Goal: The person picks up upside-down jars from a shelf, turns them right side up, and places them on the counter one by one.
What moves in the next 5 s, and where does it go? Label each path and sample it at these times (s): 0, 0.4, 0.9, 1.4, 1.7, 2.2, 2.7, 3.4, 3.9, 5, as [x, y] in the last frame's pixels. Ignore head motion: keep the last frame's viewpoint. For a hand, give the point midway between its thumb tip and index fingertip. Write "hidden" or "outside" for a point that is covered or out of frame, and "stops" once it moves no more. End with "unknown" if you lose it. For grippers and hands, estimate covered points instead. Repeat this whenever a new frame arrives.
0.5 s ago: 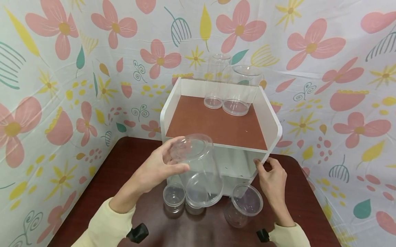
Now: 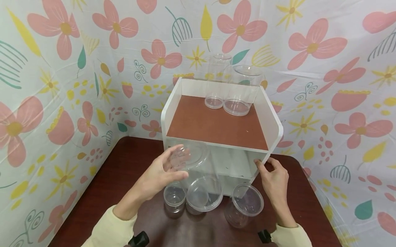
large clear plastic jar with lid: [197, 176] [196, 181] [198, 182] [199, 183] [199, 183] [200, 183] [201, 184] [203, 185] [206, 186] [216, 191]
left hand: [193, 159] [192, 164] [190, 166] [191, 168] [189, 168] [188, 168] [188, 168] [188, 170] [187, 174] [171, 160]
right hand: [266, 160] [267, 161] [273, 168] [253, 182] [239, 190] [229, 195] [222, 197] [222, 198] [229, 196] [245, 194]

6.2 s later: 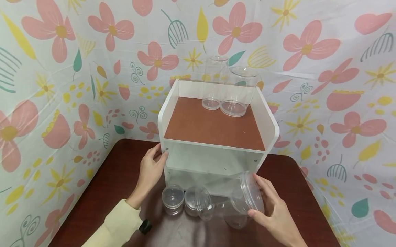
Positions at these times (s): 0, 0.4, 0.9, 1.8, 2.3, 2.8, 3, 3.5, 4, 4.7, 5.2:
large clear plastic jar with lid: [229, 198] [231, 203] [229, 208] [221, 215] [219, 213] [217, 213] [216, 214] [215, 213] [215, 213] [215, 207] [215, 203]
right hand: [257, 192] [253, 197] [243, 202] [230, 208] [226, 207] [224, 207] [223, 207] [220, 209] [221, 209] [221, 205] [222, 203]

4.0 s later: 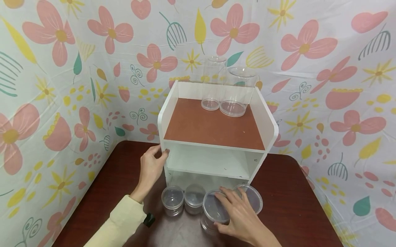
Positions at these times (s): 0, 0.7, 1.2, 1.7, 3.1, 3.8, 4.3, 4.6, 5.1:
large clear plastic jar with lid: [215, 213] [215, 207] [216, 203] stops
right hand: [221, 209] [221, 205] [223, 203] [223, 201] [258, 153] [277, 96] [263, 80] [254, 80] [253, 77]

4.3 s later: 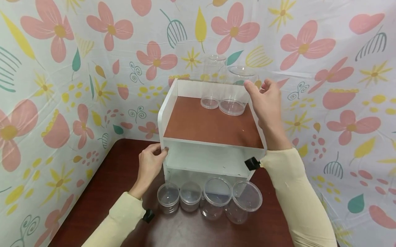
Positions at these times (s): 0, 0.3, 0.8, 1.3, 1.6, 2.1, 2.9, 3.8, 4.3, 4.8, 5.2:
large clear plastic jar with lid: [237, 91] [237, 91] [237, 91] [235, 90] [236, 90] [246, 90] [262, 85] [275, 109] [270, 133] [257, 150] [249, 160]
right hand: [263, 79] [253, 79] [253, 76] [249, 76] [248, 77] [258, 73] [281, 67] [302, 94] [291, 117] [277, 138] [269, 147]

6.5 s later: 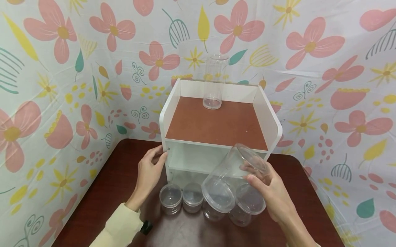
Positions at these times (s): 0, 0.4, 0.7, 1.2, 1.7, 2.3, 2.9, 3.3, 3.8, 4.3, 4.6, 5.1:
large clear plastic jar with lid: [235, 178] [230, 181] [226, 183] [219, 186] [216, 186] [212, 189] [208, 189] [202, 188] [195, 185] [189, 182] [189, 181] [191, 185]
left hand: [172, 150] [171, 155] [177, 162] [187, 175] [192, 186] [198, 194] [196, 194] [190, 191] [181, 185] [174, 179] [173, 177] [173, 176]
right hand: [253, 167] [250, 169] [246, 172] [242, 175] [240, 176] [237, 180] [233, 183] [241, 180] [260, 172] [274, 165] [271, 160] [267, 157]

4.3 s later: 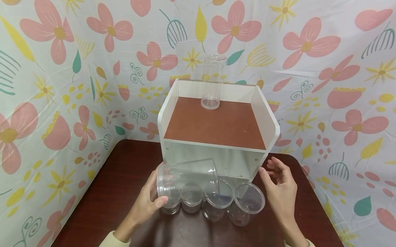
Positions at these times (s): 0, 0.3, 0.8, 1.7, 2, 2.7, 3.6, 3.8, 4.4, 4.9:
large clear plastic jar with lid: [187, 182] [187, 181] [190, 185] [188, 195] [190, 201] [194, 213] [200, 227] [202, 229] stops
left hand: [173, 179] [172, 177] [172, 176] [181, 184] [187, 190] [197, 202] [210, 221] [212, 223] [215, 225] [215, 226]
right hand: [272, 164] [269, 159] [265, 156] stops

